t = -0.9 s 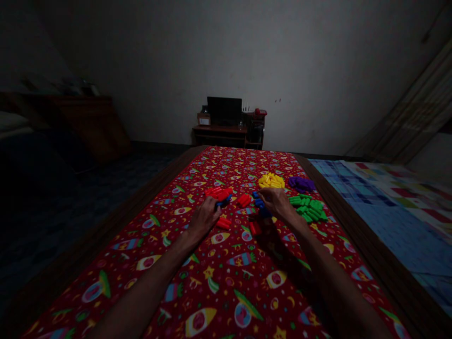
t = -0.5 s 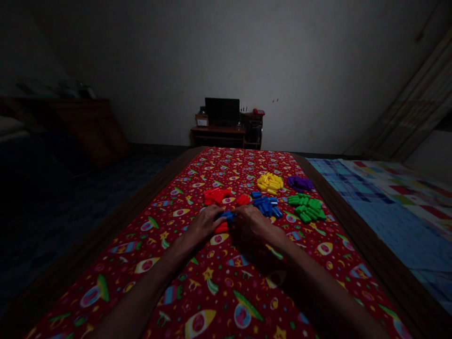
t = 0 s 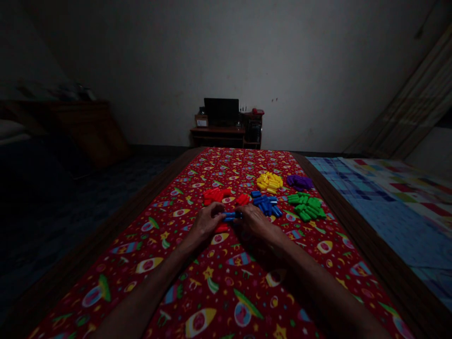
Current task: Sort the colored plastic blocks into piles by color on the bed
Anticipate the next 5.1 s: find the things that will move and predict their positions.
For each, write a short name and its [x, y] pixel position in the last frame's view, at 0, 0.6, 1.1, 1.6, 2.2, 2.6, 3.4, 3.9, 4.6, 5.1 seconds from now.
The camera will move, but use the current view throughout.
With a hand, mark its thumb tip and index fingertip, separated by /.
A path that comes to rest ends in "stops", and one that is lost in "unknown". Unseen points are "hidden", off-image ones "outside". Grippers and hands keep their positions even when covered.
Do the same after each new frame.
blue plastic block: [235, 216] [270, 197] hidden hidden hidden hidden hidden hidden hidden hidden
blue plastic block: [227, 218] [221, 211] [230, 214] [273, 199] hidden hidden hidden hidden hidden hidden
red plastic block: [254, 227] [254, 227] [254, 227] [254, 227] [254, 227] [254, 227] [254, 227] [239, 221] [231, 222] hidden
bunch of red plastic blocks: [216, 196] [216, 196] [216, 196] [216, 196] [216, 196] [216, 196] [216, 196] [218, 195] [230, 209] [210, 216]
left hand: [224, 215]/[224, 210] [216, 210]/[216, 207] [225, 212]/[224, 211] [221, 212]/[225, 209] [220, 214]/[227, 213] [221, 220]/[230, 222] [221, 222]/[230, 223] [212, 199]/[218, 192] [241, 212]/[242, 206] [233, 235]/[239, 232]
right hand: [237, 221]/[235, 215] [270, 193]/[273, 200] [247, 203]/[245, 207] [281, 197]/[275, 198] [277, 189]/[275, 193] [255, 194]/[256, 198] [225, 212]/[222, 211] [242, 245]/[236, 228] [255, 240]/[243, 233] [288, 234]/[282, 228]

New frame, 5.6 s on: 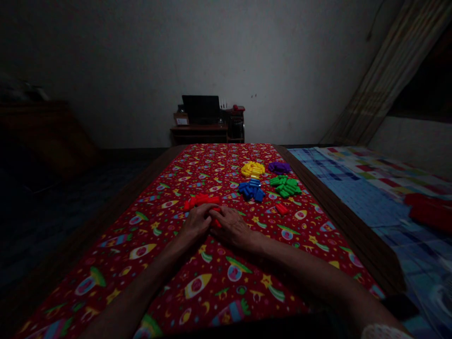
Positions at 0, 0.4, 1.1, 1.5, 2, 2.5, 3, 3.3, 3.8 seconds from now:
left hand: [210, 215]/[219, 208] [223, 213]/[224, 210] [215, 219]/[219, 217] [218, 219]/[221, 218] [218, 215]/[222, 211] [214, 223]/[213, 215] [236, 230]/[238, 223] [215, 207]/[219, 198] [233, 219]/[233, 217]
right hand: [212, 231]/[207, 214] [257, 216]/[251, 211] [264, 211]/[259, 207] [250, 222]/[242, 213] [256, 215]/[253, 210] [257, 213]/[253, 206] [246, 235]/[241, 229] [260, 217]/[262, 219] [256, 219]/[247, 209]

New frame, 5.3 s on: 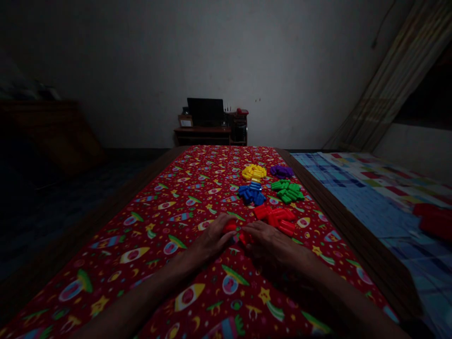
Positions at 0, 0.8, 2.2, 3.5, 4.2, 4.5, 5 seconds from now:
left hand: [234, 232]/[237, 222] [236, 233]/[237, 224] [240, 231]/[237, 214] [279, 232]/[282, 210] [270, 227]/[274, 207] [232, 210]/[238, 195] [173, 196]/[174, 190]
right hand: [252, 250]/[239, 233] [268, 211]/[263, 209] [249, 240]/[238, 224] [284, 206]/[280, 204] [290, 197]/[286, 197] [307, 190]/[305, 202] [308, 198]/[307, 208]

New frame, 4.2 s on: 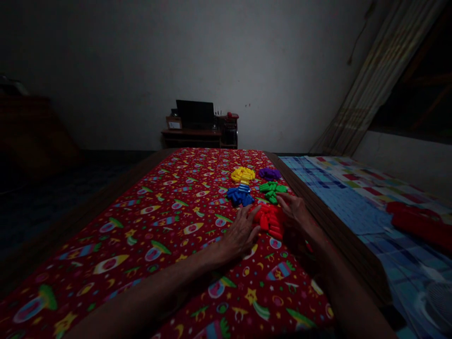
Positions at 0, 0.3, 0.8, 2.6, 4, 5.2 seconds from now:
bunch of red plastic blocks: [270, 219] [268, 219] [268, 219] [268, 219] [250, 207] [171, 183]
bunch of yellow plastic blocks: [243, 174] [243, 174] [243, 174] [230, 172] [158, 186] hidden
bunch of purple plastic blocks: [270, 173] [270, 173] [270, 173] [245, 174] [191, 177] hidden
bunch of green plastic blocks: [273, 191] [273, 191] [273, 191] [273, 191] [212, 188] [186, 173]
bunch of blue plastic blocks: [239, 196] [239, 196] [239, 196] [239, 196] [193, 187] hidden
left hand: [257, 228]/[261, 208] [220, 212]/[226, 197] [157, 201]/[159, 194] [162, 201]/[163, 200] [188, 195]/[191, 186] [169, 190]/[172, 181]
right hand: [277, 198]/[273, 198] [292, 191]/[291, 203] [293, 199]/[293, 209] [241, 162]/[240, 170] [206, 166]/[202, 175] [179, 175]/[179, 165]

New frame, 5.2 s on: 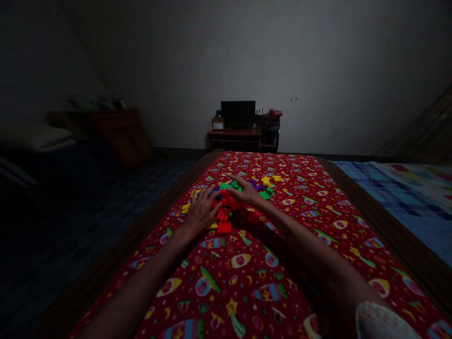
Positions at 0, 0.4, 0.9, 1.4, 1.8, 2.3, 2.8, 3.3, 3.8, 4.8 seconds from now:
bunch of red plastic blocks: [227, 211] [230, 213] [230, 213] [230, 213] [230, 213] [234, 231] [241, 231] [241, 231] [241, 231] hidden
left hand: [218, 205]/[221, 193] [200, 201]/[200, 192] [215, 184]/[219, 178] unknown
right hand: [229, 189]/[228, 176] [266, 173]/[266, 181] [229, 174]/[221, 178] [223, 177]/[222, 184] [251, 191]/[243, 186] [235, 223]/[231, 197] [235, 191]/[231, 183] [247, 189]/[241, 192] [244, 193]/[240, 186] [225, 214]/[227, 203]

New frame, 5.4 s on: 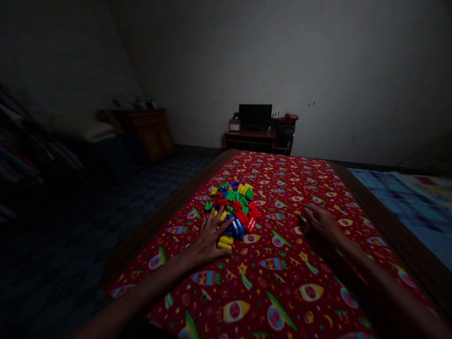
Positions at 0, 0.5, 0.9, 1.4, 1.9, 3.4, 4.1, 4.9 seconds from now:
left hand: [231, 252]/[233, 219] [217, 195]/[215, 186] [247, 188]/[251, 186] [236, 189]/[236, 182] [217, 192]/[219, 187] [277, 226]/[277, 194] [250, 224]/[258, 210] [274, 212]/[283, 205]
right hand: [304, 210]/[298, 210] [321, 225]/[317, 218] [321, 224]/[316, 217] [321, 224]/[317, 216] [321, 225]/[316, 217] [321, 224]/[315, 216] [321, 224]/[315, 217] [308, 221]/[309, 207]

